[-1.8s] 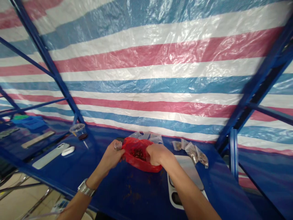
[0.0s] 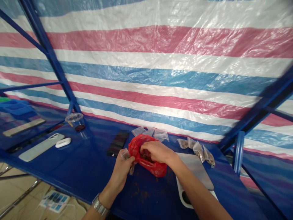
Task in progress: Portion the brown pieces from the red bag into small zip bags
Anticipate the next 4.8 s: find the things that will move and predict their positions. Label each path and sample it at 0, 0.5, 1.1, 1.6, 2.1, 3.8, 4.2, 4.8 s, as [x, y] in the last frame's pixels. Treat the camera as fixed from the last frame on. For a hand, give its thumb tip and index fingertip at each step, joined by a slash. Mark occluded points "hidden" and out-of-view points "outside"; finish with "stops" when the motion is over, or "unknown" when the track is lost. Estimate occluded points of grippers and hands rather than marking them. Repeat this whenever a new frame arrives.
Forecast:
small clear zip bag: [128, 158] [134, 147] [139, 155] [137, 155] [140, 158] [125, 154] [126, 152] [133, 154]
small clear plastic scoop cup: hidden [151, 147] [142, 150] [141, 150] [153, 156] hidden [143, 153] [140, 150]
left hand: [136, 157]/[131, 152] [141, 149]/[137, 152] [145, 153]/[145, 151] [144, 154]/[143, 151] [142, 159]/[140, 157] [132, 152]/[129, 152] [134, 150]/[129, 150] [142, 155]/[138, 149]
right hand: [150, 154]/[141, 154] [153, 153]/[147, 149] [145, 154]/[138, 151] [143, 154]/[136, 151] [155, 161]/[149, 160] [146, 156]/[140, 152] [144, 156]/[140, 153] [143, 153]/[136, 151]

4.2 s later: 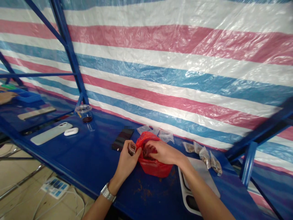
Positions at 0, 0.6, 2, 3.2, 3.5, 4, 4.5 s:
small clear zip bag: [132, 148] [139, 151] [135, 149] [166, 141] [161, 145] [159, 150] [161, 152]
small clear plastic scoop cup: [148, 151] [147, 147] [154, 153] hidden hidden hidden hidden
left hand: [140, 147]/[135, 146] [147, 153]/[144, 146] [140, 149]/[135, 141] [165, 150]/[169, 139] [155, 142]/[160, 134] [148, 154]/[164, 142] [155, 152]/[162, 153]
right hand: [150, 154]/[145, 151] [149, 150]/[143, 148] [152, 149]/[149, 145] [169, 141]/[166, 137] [164, 146]/[159, 138] [160, 149]/[158, 145] [158, 152]/[158, 148]

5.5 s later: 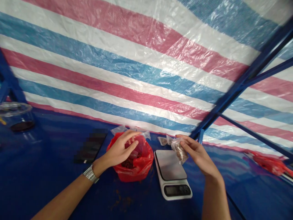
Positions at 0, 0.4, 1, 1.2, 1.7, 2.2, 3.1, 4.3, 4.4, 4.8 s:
small clear zip bag: [179, 150] [175, 161] [176, 161] [175, 160] [172, 157] [138, 151] [172, 155] [170, 156] [170, 155] [170, 151]
left hand: [137, 141]/[143, 133] [138, 145]/[144, 143] [137, 145]/[142, 145] [136, 145]/[142, 146] [130, 136]/[135, 137] [125, 132]/[129, 135] [127, 135]/[131, 136] stops
right hand: [180, 141]/[174, 137] [173, 148]/[170, 140] [174, 153]/[172, 151] [173, 157]/[172, 151] [171, 160]/[169, 153] [140, 153]/[133, 144] [170, 160]/[169, 147] [171, 152]/[169, 145] [170, 156]/[168, 146] [167, 151]/[165, 144]

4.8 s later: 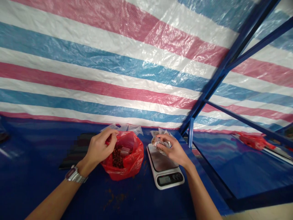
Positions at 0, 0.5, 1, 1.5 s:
small clear zip bag: [161, 144] [128, 147] [151, 142] [163, 151]
right hand: [158, 144]/[156, 138] [128, 150]/[117, 140] [149, 146]/[149, 134] [170, 133]/[168, 131]

